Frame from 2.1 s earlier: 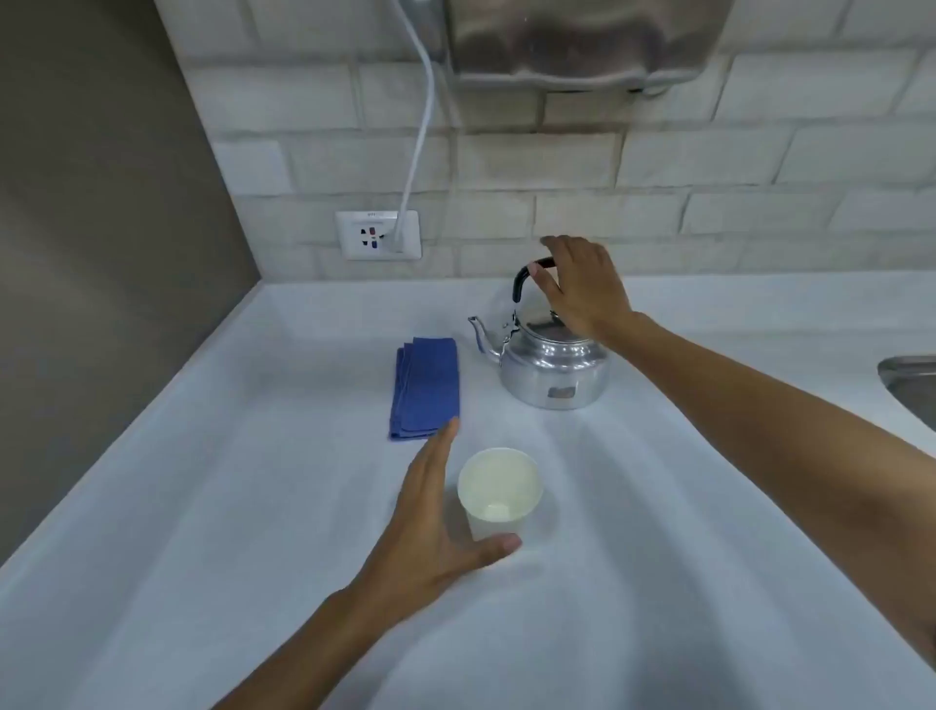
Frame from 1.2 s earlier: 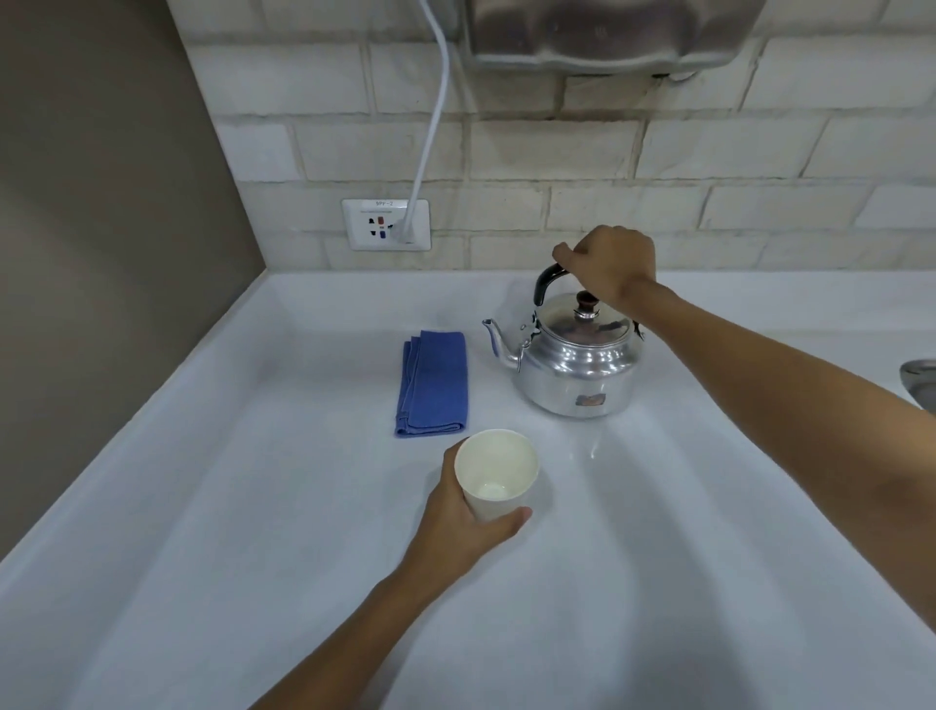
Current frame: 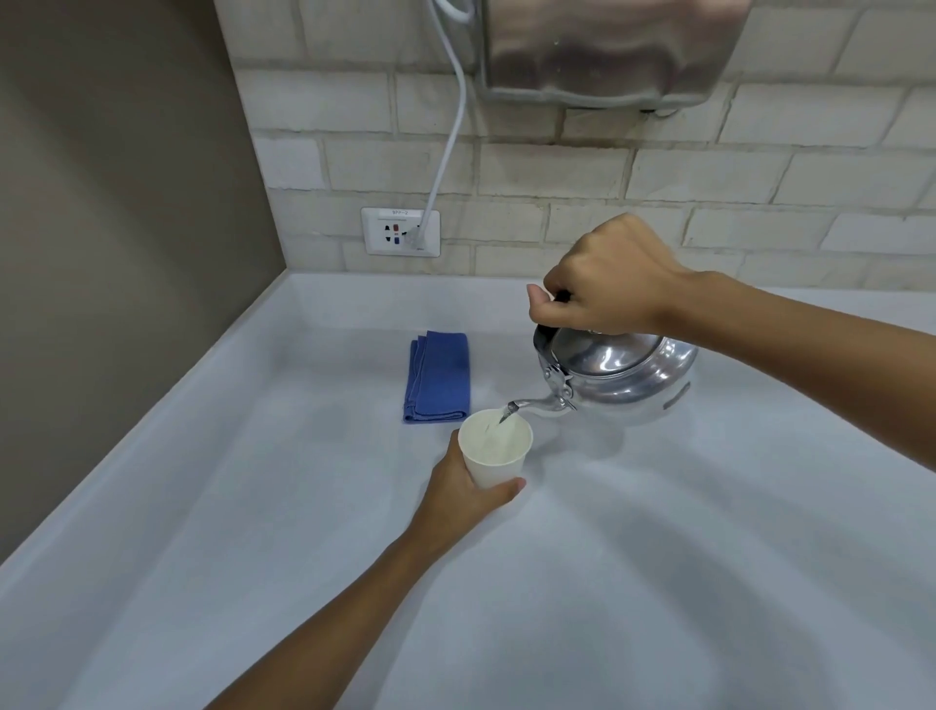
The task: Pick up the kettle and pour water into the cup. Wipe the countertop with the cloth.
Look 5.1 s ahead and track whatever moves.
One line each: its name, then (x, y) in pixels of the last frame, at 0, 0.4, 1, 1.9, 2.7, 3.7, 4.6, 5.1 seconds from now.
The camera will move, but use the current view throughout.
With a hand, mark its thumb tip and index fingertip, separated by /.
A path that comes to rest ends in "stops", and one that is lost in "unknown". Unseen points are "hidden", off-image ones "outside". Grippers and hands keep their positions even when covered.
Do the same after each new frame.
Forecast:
silver kettle with black handle: (620, 362) (632, 351) (639, 346) (646, 340) (646, 338) (590, 363) (583, 359) (586, 354)
left hand: (524, 481)/(485, 425) (524, 481)/(484, 423) (524, 481)/(482, 421) (525, 481)/(483, 423) (525, 481)/(484, 424) (527, 482)/(488, 425) (532, 488)/(491, 425) (417, 371)/(403, 344)
right hand: (542, 277)/(597, 291) (551, 270)/(608, 285) (552, 258)/(613, 278) (559, 258)/(618, 270) (558, 254)/(618, 267) (592, 249)/(617, 274) (585, 251)/(602, 282) (580, 451)/(590, 421)

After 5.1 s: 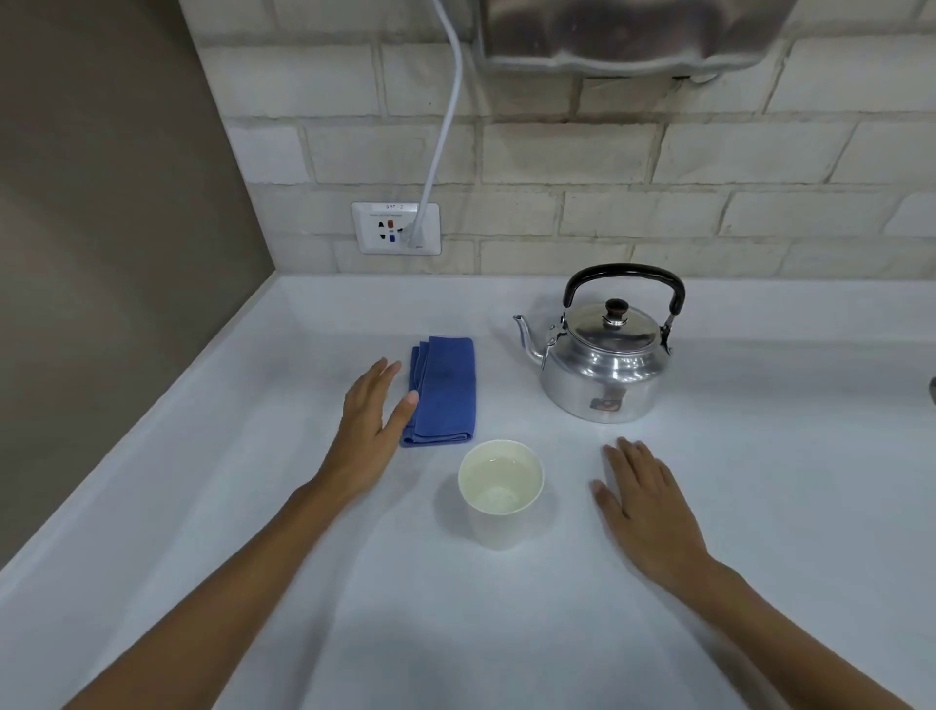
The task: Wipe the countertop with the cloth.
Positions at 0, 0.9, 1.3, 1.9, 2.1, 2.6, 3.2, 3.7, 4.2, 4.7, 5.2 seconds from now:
folded blue cloth: (442, 389) (421, 459) (427, 495) (371, 668) (353, 633) outside outside outside (617, 551) (590, 511) (572, 494)
left hand: (413, 393)/(399, 359) (437, 452)/(441, 408) (446, 481)/(439, 436) (400, 650)/(383, 567) (384, 594)/(361, 529) (437, 691)/(413, 605) (427, 582)/(408, 508) (445, 482)/(435, 441) stops
right hand: (600, 479)/(611, 442) (595, 481)/(609, 434) (596, 482)/(609, 437) (596, 482)/(609, 440) (596, 481)/(609, 441) (597, 480)/(610, 440) (601, 519)/(619, 467) (488, 678)/(502, 621) (580, 508)/(587, 456) (556, 479)/(548, 429) (541, 466)/(524, 422)

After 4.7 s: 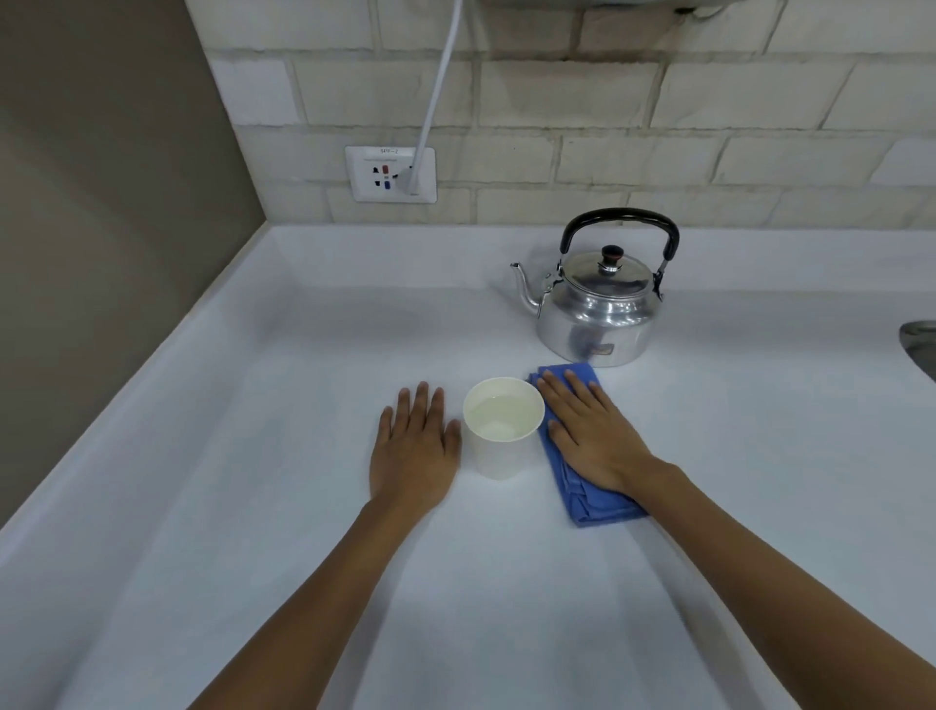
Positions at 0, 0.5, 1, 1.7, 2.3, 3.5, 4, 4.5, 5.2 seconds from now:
folded blue cloth: (585, 444) (569, 428) (656, 456) (605, 563) (579, 595) (419, 594) (371, 507) (413, 455) (438, 353)
left hand: (449, 422)/(435, 383) (449, 422)/(435, 383) (450, 422)/(436, 384) (449, 421)/(434, 384) (476, 483)/(487, 442) (446, 521)/(418, 463) (402, 459)/(386, 412) (448, 428)/(455, 385) (460, 333)/(456, 307)
right hand: (552, 417)/(545, 372) (538, 406)/(522, 366) (625, 432)/(619, 388) (566, 516)/(574, 458) (621, 427)/(622, 393) (602, 434)/(612, 396) (602, 436)/(613, 396) (601, 434)/(613, 391) (606, 437)/(615, 388)

